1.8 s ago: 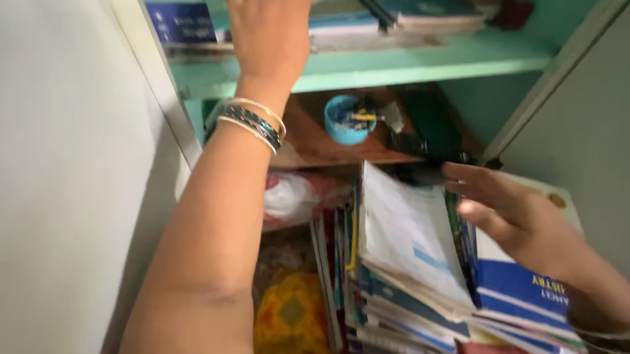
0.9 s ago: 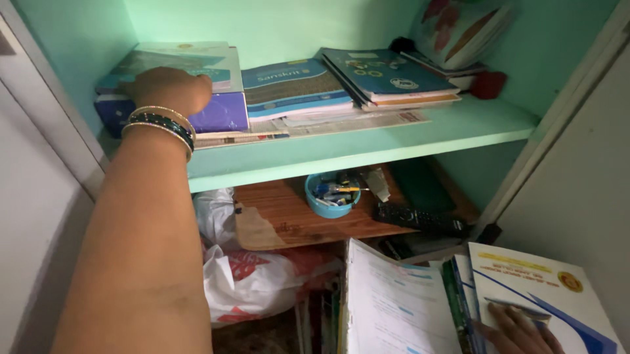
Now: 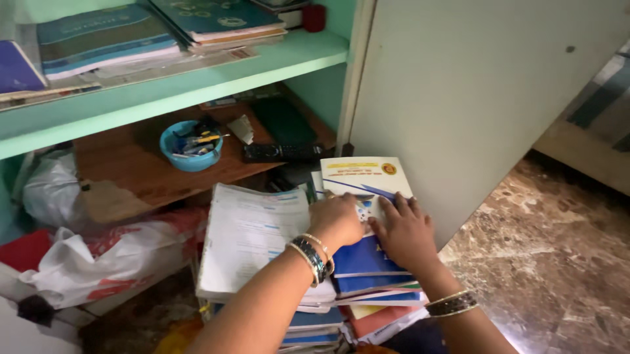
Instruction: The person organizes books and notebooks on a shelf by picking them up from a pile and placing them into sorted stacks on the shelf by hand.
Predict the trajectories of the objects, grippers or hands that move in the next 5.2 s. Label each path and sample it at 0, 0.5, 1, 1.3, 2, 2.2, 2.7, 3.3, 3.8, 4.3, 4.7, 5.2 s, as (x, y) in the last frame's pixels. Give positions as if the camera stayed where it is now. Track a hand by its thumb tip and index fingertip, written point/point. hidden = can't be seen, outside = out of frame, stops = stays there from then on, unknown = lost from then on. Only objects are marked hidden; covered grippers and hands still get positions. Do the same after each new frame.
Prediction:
blue and white Chemistry Volume 2 book: (372, 214) (372, 214) (374, 210) (378, 203) (348, 162) (315, 144) (163, 108) outside outside outside outside outside
left hand: (370, 224)/(347, 199) (369, 223)/(351, 195) (354, 202)/(346, 189) (362, 214)/(342, 178) (311, 179)/(292, 139) (271, 166)/(250, 125) (76, 108)/(81, 87) (25, 98)/outside (23, 104)/outside (36, 112)/outside (16, 109)/outside (24, 61)/outside
right hand: (373, 221)/(384, 198) (371, 216)/(401, 195) (373, 217)/(402, 196) (376, 216)/(404, 194) (450, 196)/(408, 181) (375, 191)/(349, 183) (207, 142)/(206, 113) (53, 26)/(39, 28) outside outside outside (90, 129)/(106, 91)

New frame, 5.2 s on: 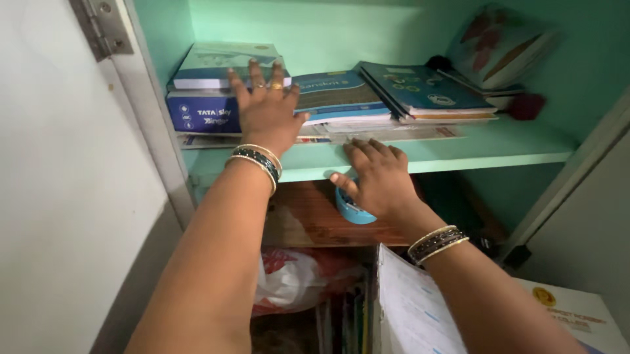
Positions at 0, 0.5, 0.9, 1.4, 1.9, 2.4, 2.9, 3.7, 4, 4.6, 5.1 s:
blue and white Chemistry Volume 2 book: (230, 64) (229, 60) (252, 66) stops
blue and white Chemistry Volume 1 book: (576, 329) (576, 329) (576, 329) (576, 329) outside outside outside (599, 317) (574, 309) (474, 178) (288, 73)
left hand: (308, 113)/(295, 84) (307, 113)/(286, 78) (405, 209)/(383, 172) outside/(556, 335) outside/(532, 333) outside/(545, 338) outside/(554, 336) outside/(539, 290) (567, 350)/(505, 284) (350, 160)/(335, 147) (303, 153)/(284, 154)
right hand: (334, 176)/(350, 145) (335, 183)/(354, 145) (413, 257)/(416, 202) outside outside outside outside outside outside (537, 242)/(517, 231) (308, 87)/(298, 90)

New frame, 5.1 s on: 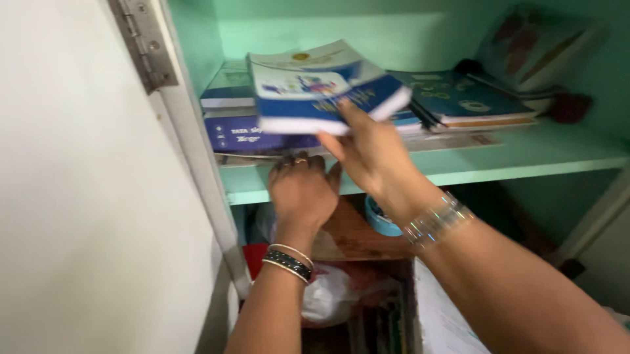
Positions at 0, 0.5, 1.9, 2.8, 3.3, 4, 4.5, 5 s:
blue and white Chemistry Volume 1 book: (320, 87) (268, 95) stops
left hand: (337, 165)/(318, 165) (340, 164)/(316, 162) (442, 216)/(404, 180) outside outside/(597, 348) outside outside outside
right hand: (345, 101)/(333, 103) (356, 161)/(359, 154) (493, 285)/(500, 232) outside outside outside outside outside

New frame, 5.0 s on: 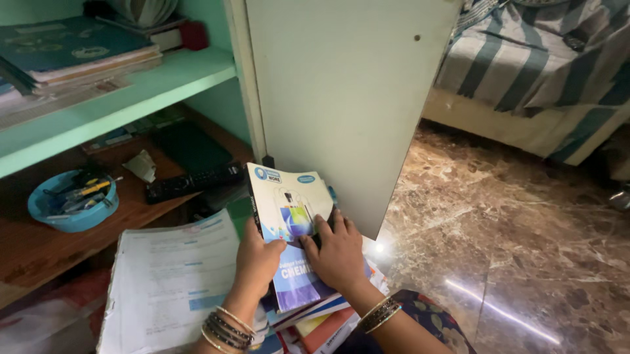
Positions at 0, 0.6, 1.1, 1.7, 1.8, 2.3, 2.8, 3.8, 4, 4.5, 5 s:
purple and cream Junior Inter Chemistry book: (297, 234) (285, 201) (182, 151) outside outside outside outside hidden hidden hidden hidden
left hand: (282, 241)/(270, 220) (252, 217)/(233, 181) (128, 170)/(106, 141) outside outside outside outside (158, 201)/(135, 175) (276, 237)/(256, 208) (278, 246)/(252, 230) (268, 225)/(241, 207)
right hand: (305, 239)/(320, 215) (347, 209)/(339, 196) (251, 177)/(239, 176) outside outside outside outside (280, 249)/(294, 210) (286, 249)/(301, 218) (291, 244)/(305, 214) (293, 241)/(310, 213)

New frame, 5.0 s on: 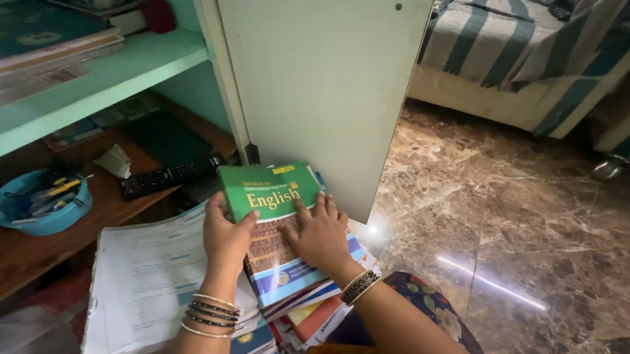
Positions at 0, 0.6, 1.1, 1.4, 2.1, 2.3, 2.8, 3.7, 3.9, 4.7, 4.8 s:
green and brown English textbook: (283, 231) (281, 214) (237, 206) (187, 239) (143, 236) (90, 203) outside outside outside hidden hidden
left hand: (257, 212)/(227, 194) (262, 215)/(235, 190) (206, 231)/(165, 180) (144, 268)/(104, 220) (38, 292)/outside outside outside outside outside outside outside
right hand: (283, 227)/(299, 197) (295, 210)/(314, 183) (443, 106)/(389, 104) (463, 67)/(404, 60) (227, 248)/(225, 215) (203, 238)/(214, 177) outside outside outside (243, 228)/(243, 202) (277, 234)/(280, 209)

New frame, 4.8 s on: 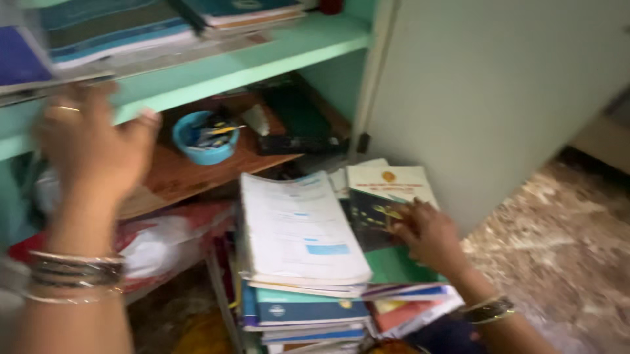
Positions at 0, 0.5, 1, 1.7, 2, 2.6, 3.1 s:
green and white Botany book with seedling cover: (396, 224) (396, 224) (396, 224) (396, 224) (396, 224) (406, 227) (412, 212)
left hand: (157, 118)/(120, 92) (406, 235)/(389, 212) (397, 241)/(377, 216) (397, 248)/(372, 221) (396, 247)/(374, 222) (399, 225)/(386, 213) (397, 227)/(390, 196)
right hand: (398, 225)/(403, 203) (406, 237)/(419, 214) (408, 239)/(420, 215) (409, 239)/(422, 216) (410, 240)/(421, 215) (411, 242)/(420, 217) (441, 230)/(450, 206)

